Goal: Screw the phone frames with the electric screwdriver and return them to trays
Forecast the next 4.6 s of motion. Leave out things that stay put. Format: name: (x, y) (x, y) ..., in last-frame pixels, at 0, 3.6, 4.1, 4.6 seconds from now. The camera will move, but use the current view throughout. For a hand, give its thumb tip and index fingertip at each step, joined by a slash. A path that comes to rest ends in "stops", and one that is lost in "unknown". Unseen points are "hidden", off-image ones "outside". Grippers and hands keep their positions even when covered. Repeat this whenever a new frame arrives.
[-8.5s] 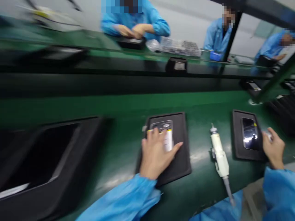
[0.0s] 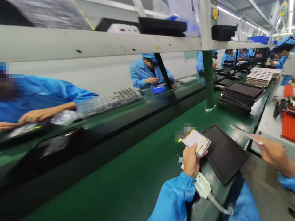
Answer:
phone frame with yellow tab: (246, 134) (221, 145) stops
left hand: (199, 143)/(197, 139) (206, 137)/(202, 130) stops

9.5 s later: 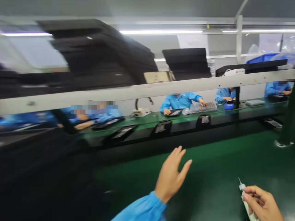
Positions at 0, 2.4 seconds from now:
white electric screwdriver: (250, 207) outside
left hand: (190, 161)/(187, 151) (264, 177)/(256, 167)
right hand: (244, 194)/(242, 196) (292, 218)/outside

